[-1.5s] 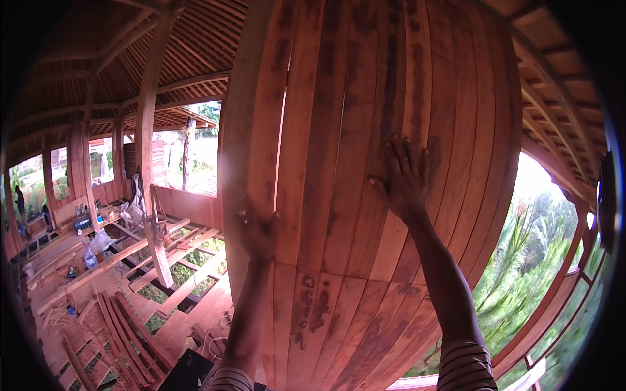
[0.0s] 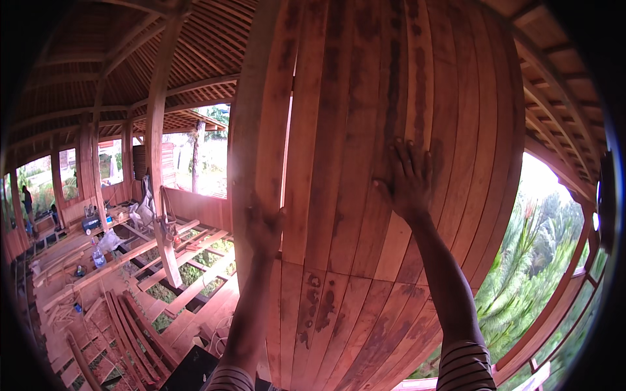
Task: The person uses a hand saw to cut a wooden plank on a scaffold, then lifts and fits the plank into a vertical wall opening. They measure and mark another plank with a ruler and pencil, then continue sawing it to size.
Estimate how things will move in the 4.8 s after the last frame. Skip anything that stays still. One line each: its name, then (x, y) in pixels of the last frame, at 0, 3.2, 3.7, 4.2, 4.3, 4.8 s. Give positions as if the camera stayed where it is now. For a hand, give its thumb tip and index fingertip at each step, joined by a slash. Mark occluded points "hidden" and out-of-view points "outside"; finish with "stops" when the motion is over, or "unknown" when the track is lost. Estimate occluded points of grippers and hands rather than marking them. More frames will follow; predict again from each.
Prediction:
short reddish wooden plank: (275, 137) hidden hidden (265, 208) (277, 190) (285, 128)

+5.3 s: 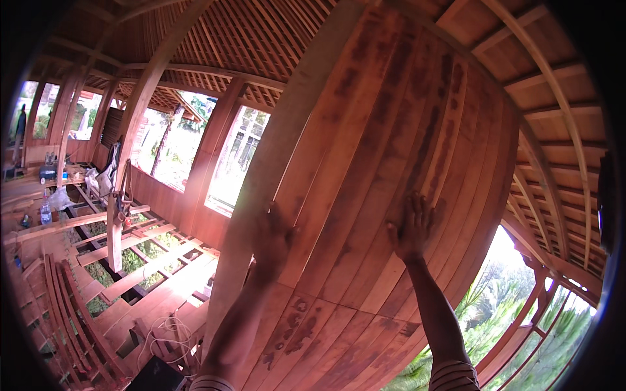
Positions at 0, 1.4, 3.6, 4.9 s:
short reddish wooden plank: (315, 147) (304, 164) outside outside
left hand: (298, 228)/(271, 201) (302, 224)/(290, 200) outside outside
right hand: (391, 222)/(412, 197) (395, 221)/(415, 196) (517, 367)/(524, 341) unknown

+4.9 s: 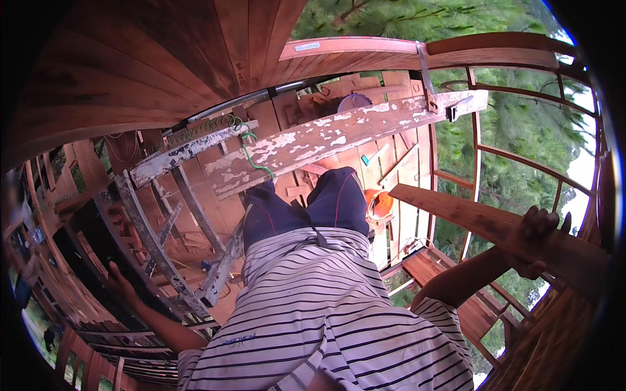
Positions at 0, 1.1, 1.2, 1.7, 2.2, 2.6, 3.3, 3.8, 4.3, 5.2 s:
short reddish wooden plank: (499, 229) (380, 86) (371, 61) (293, 66) (267, 69) (261, 68) (257, 87) stops
long brown wooden plank: hidden hidden hidden (304, 251) (304, 251) (304, 251) (304, 251) (304, 251) (304, 251) (287, 256)
right hand: (542, 276)/(565, 213) (386, 84)/(389, 53) (359, 73)/(359, 46) (283, 77)/(273, 70) (260, 76)/(257, 70) (258, 68)/(256, 64) (352, 109)/(335, 105) (432, 197)/(415, 197) (350, 241)/(340, 237) (346, 203)/(346, 196)

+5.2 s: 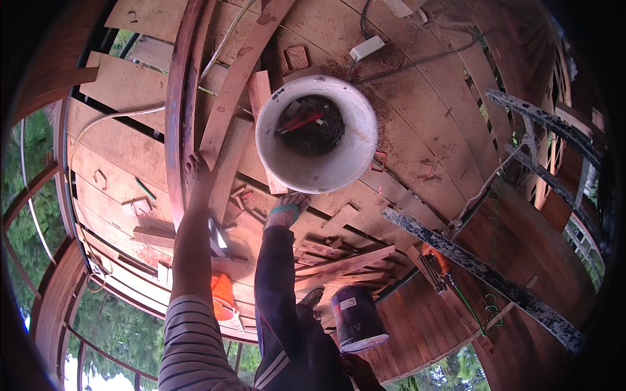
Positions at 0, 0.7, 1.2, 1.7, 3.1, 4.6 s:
long brown wooden plank: (238, 73) (226, 170) hidden hidden (389, 388) (388, 380)
left hand: (214, 168)/(197, 153) (215, 320)/(214, 303) outside unknown
right hand: (344, 363)/(342, 356) (367, 362)/(361, 351) (373, 379)/(376, 371) outside outside (281, 361)/(275, 354)

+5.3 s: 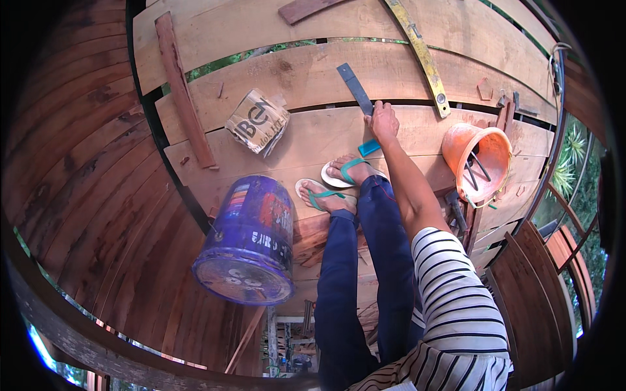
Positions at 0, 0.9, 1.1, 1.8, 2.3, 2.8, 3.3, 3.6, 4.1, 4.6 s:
steel try square with teal handle: (362, 101) (237, 362) (223, 362) (228, 375) (222, 372) (217, 370) stops
small dark pencil: hidden hidden hidden hidden hidden outside (132, 330) (136, 328) (135, 338) (135, 341)
left hand: (199, 381)/(178, 365) (206, 367)/(192, 361) (204, 371)/(188, 358) (210, 364)/(186, 364) (202, 363)/(181, 361) stops
right hand: (366, 118)/(378, 108) (264, 382)/(261, 369) (248, 368)/(240, 353) unknown

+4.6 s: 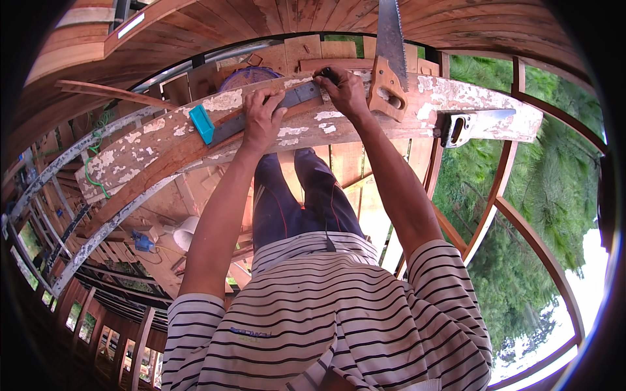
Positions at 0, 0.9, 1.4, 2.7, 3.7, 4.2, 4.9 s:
long brown wooden plank: (177, 156) (178, 156) (192, 151) (210, 147) (205, 146) (201, 147) (199, 147)
steel try square with teal handle: (254, 112) (257, 111) (263, 103) (308, 104) stops
small dark pencil: (322, 75) (335, 79) (304, 144) (345, 147) (359, 122) (336, 105) (326, 94)
left hand: (284, 111)/(284, 93) (284, 111)/(281, 93) (278, 81)/(268, 70) (312, 113)/(306, 85) (314, 113)/(303, 87) stops
right hand: (318, 79)/(317, 73) (334, 80)/(331, 79) (299, 145)/(301, 142) (333, 143)/(331, 149) (358, 119)/(348, 121) (332, 101)/(329, 96) (322, 93)/(322, 89)

